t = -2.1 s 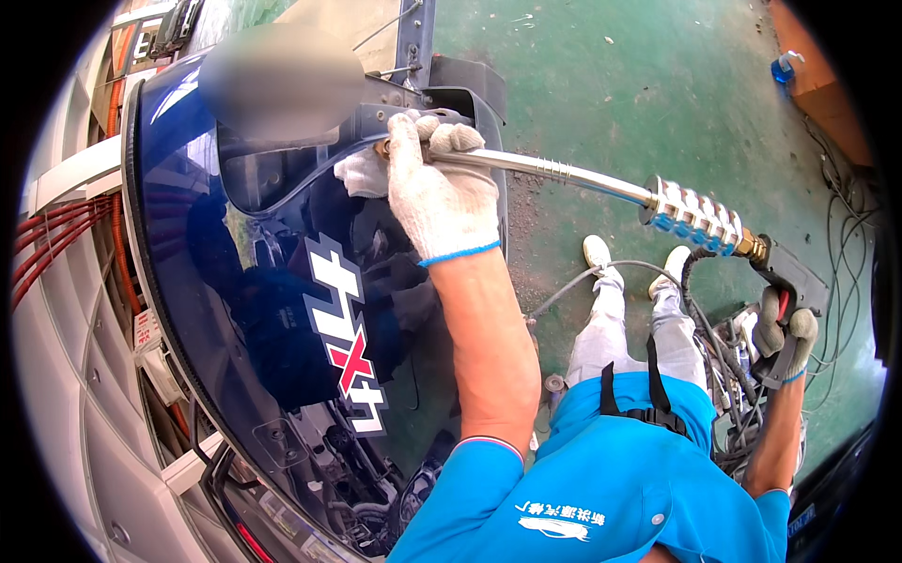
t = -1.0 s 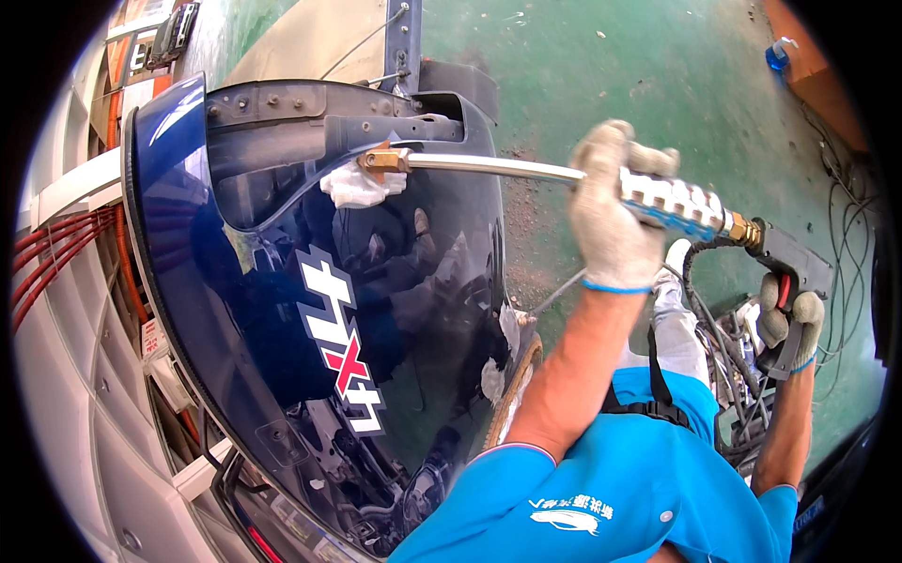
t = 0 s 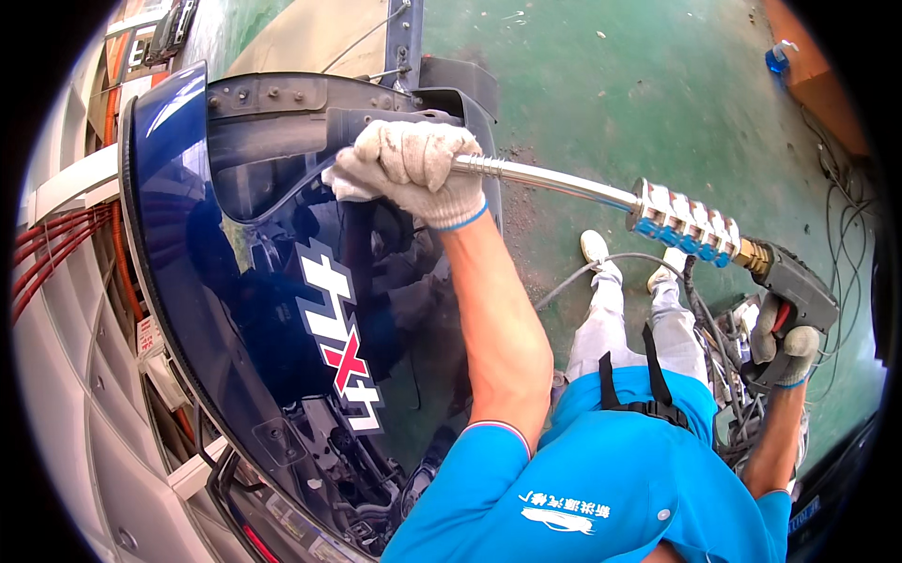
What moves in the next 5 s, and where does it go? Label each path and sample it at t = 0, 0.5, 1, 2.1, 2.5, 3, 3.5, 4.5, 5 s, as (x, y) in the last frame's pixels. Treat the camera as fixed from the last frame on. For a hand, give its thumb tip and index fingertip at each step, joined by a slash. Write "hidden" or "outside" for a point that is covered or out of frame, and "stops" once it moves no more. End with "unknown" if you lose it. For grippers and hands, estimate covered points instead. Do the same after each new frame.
slide-hammer dent puller with pistol grip: (623, 200) (624, 231) (633, 211) (605, 245) (605, 246) (602, 247) (576, 236) (618, 237) (624, 229)
left hand: (338, 144)/(385, 173) (489, 206)/(453, 163) (399, 221)/(391, 151) (533, 199)/(542, 188) (531, 201)/(543, 191) (534, 204)/(543, 192) (595, 211)/(613, 199) (492, 234)/(459, 191) (492, 230)/(465, 187)
right hand: (794, 333)/(770, 318) (751, 368)/(719, 330) (740, 359)/(710, 324) (746, 357)/(718, 348) (746, 359)/(718, 346) (747, 359)/(717, 339) (751, 347)/(721, 334) (740, 372)/(709, 332) (737, 375)/(711, 329)

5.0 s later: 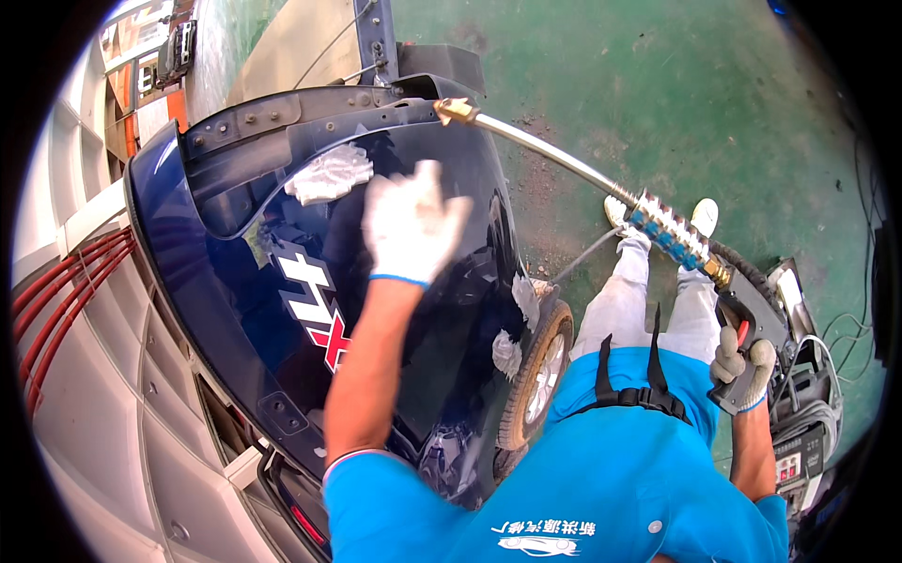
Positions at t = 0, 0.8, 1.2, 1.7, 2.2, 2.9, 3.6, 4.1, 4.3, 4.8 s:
slide-hammer dent puller with pistol grip: (617, 193) (561, 223) (562, 220) (542, 210) (556, 226) (562, 173) (558, 154) (580, 150) (583, 146) (561, 140)
left hand: (465, 211)/(436, 173) (482, 190)/(489, 171) (497, 189)/(505, 175) (575, 195)/(585, 179) (337, 181)/(367, 193) (338, 134)/(361, 127) (334, 134)/(355, 127) (504, 112)/(521, 94) (482, 91)/(500, 86) (521, 101)/(551, 83)
right hand: (753, 354)/(725, 299) (744, 346)/(716, 329) (753, 344)/(718, 306) (758, 329)/(724, 320) (756, 351)/(728, 339) (789, 310)/(759, 297) (807, 288)/(769, 247) (808, 278)/(777, 264) (813, 282)/(782, 268) (820, 281)/(775, 234)

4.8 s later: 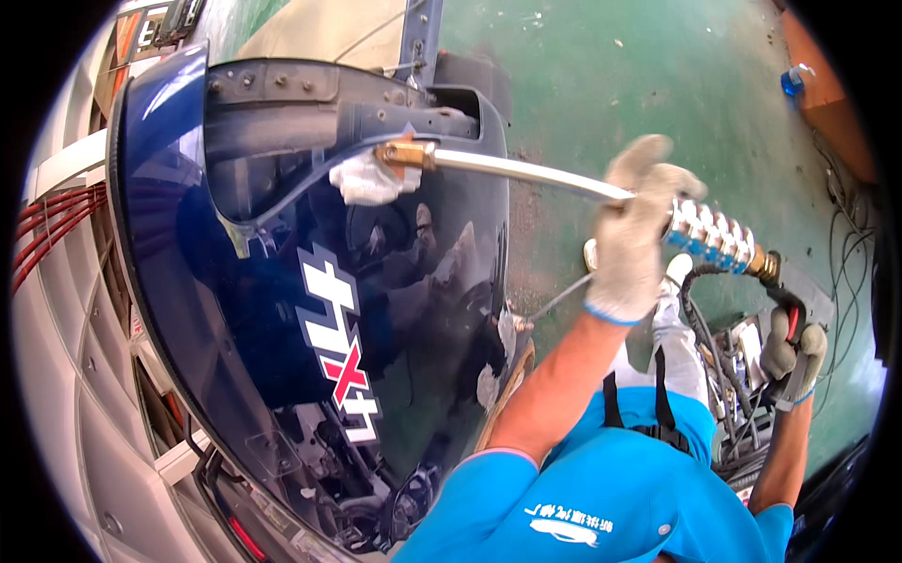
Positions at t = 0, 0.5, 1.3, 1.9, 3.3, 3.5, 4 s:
slide-hammer dent puller with pistol grip: (620, 194) (642, 215) (649, 202) (638, 186) (630, 185) (647, 191) (625, 239)
left hand: (630, 157)/(649, 146) (345, 144)/(400, 174) (399, 125)/(423, 121) (396, 121)/(416, 119) (614, 152)/(633, 134) (366, 120)/(397, 134) (443, 148)/(441, 147)
right hand: (805, 339)/(771, 299) (804, 363)/(784, 343) (823, 320)/(795, 272) (814, 306)/(791, 298) (821, 328)/(792, 316) (820, 328)/(795, 314) (764, 358)/(737, 358)

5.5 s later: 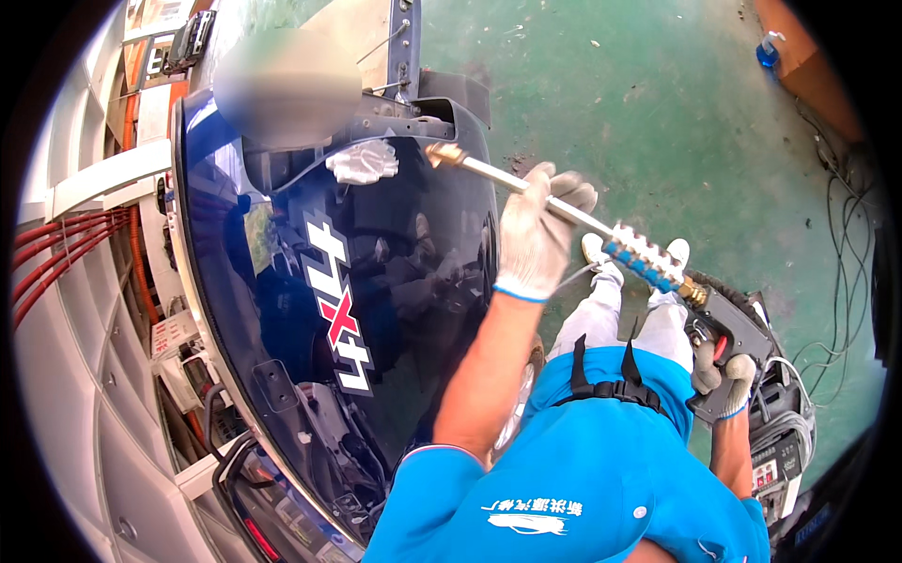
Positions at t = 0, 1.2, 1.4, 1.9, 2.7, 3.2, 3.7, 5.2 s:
slide-hammer dent puller with pistol grip: (598, 227) (562, 219) (551, 209) (569, 212) (571, 198) (565, 197) (553, 194) (568, 186)
left hand: (530, 181)/(544, 182) (516, 173)/(530, 177) (574, 179)/(583, 182) (418, 151)/(435, 152) (391, 138)/(403, 135) (387, 140)/(396, 138) (535, 160)/(558, 157) (392, 124)/(404, 129)
right hand: (735, 368)/(705, 352) (724, 347)/(695, 331) (728, 339)/(698, 320) (734, 337)/(708, 323) (743, 323)/(717, 314) (740, 317)/(713, 309) (744, 311)/(710, 305) (745, 302)/(717, 270)

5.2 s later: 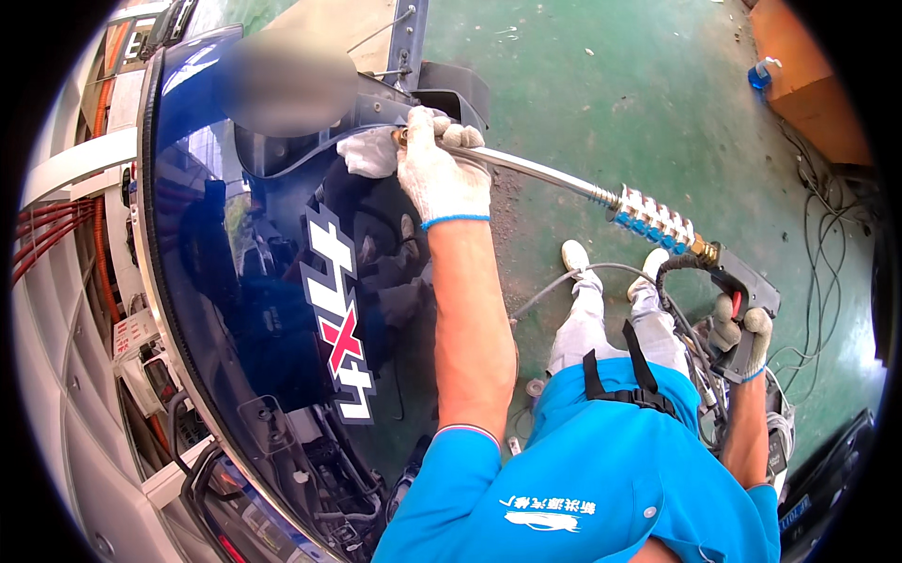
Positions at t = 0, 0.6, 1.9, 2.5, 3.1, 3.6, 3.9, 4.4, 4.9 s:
slide-hammer dent puller with pistol grip: (603, 197) (601, 196) (588, 186) (600, 203) (598, 220) (600, 218) (600, 216) stops
left hand: (410, 109)/(424, 116) (414, 115)/(422, 121) (587, 156)/(609, 162) (372, 117)/(405, 146) (420, 145)/(431, 148) (421, 143)/(430, 147) (418, 145)/(428, 146) (578, 168)/(586, 164) (399, 147)/(420, 152)
right hand: (751, 317)/(724, 286) (755, 312)/(729, 291) (756, 314)/(728, 292) (746, 335)/(724, 312) (742, 326)/(717, 318) (743, 323)/(720, 314) (750, 316)/(722, 299) (748, 317)/(720, 310) (752, 306)/(720, 299)

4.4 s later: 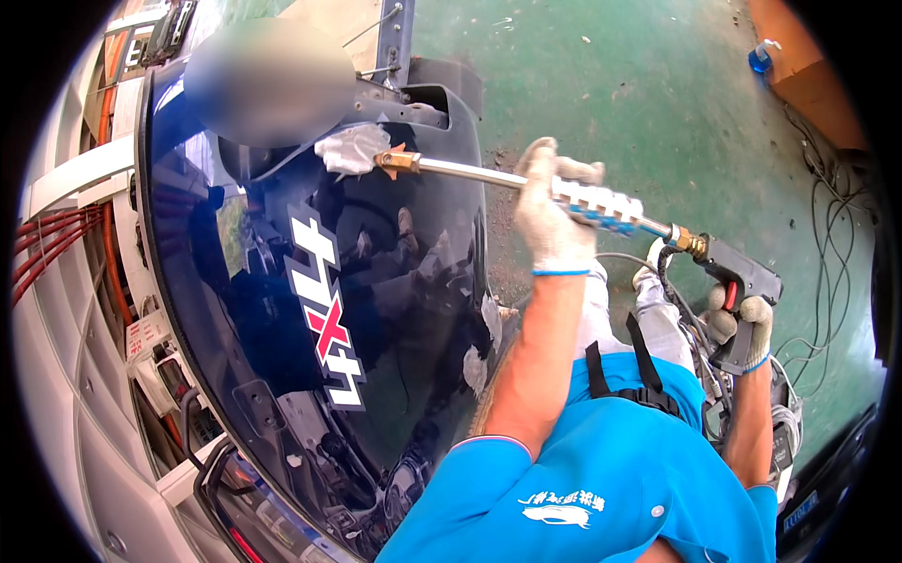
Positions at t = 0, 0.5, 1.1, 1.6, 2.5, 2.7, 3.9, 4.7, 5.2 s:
slide-hammer dent puller with pistol grip: (589, 201) (584, 197) (586, 209) (633, 205) (578, 156) (576, 154) (577, 142) (595, 148) (593, 154)
left hand: (554, 155)/(564, 151) (380, 147)/(399, 151) (388, 148)/(399, 159) (395, 156)/(415, 143) (371, 130)/(382, 106) (371, 130)/(383, 106) (370, 128)/(382, 105) (538, 110)/(542, 81) (500, 95)/(530, 80)
right hand: (747, 304)/(717, 296) (750, 293)/(717, 285) (750, 300)/(723, 295) (802, 307)/(767, 297) (798, 266)/(769, 277) (798, 259)/(763, 259) (799, 237)/(762, 242) (817, 239)/(779, 223) (817, 247)/(774, 206)

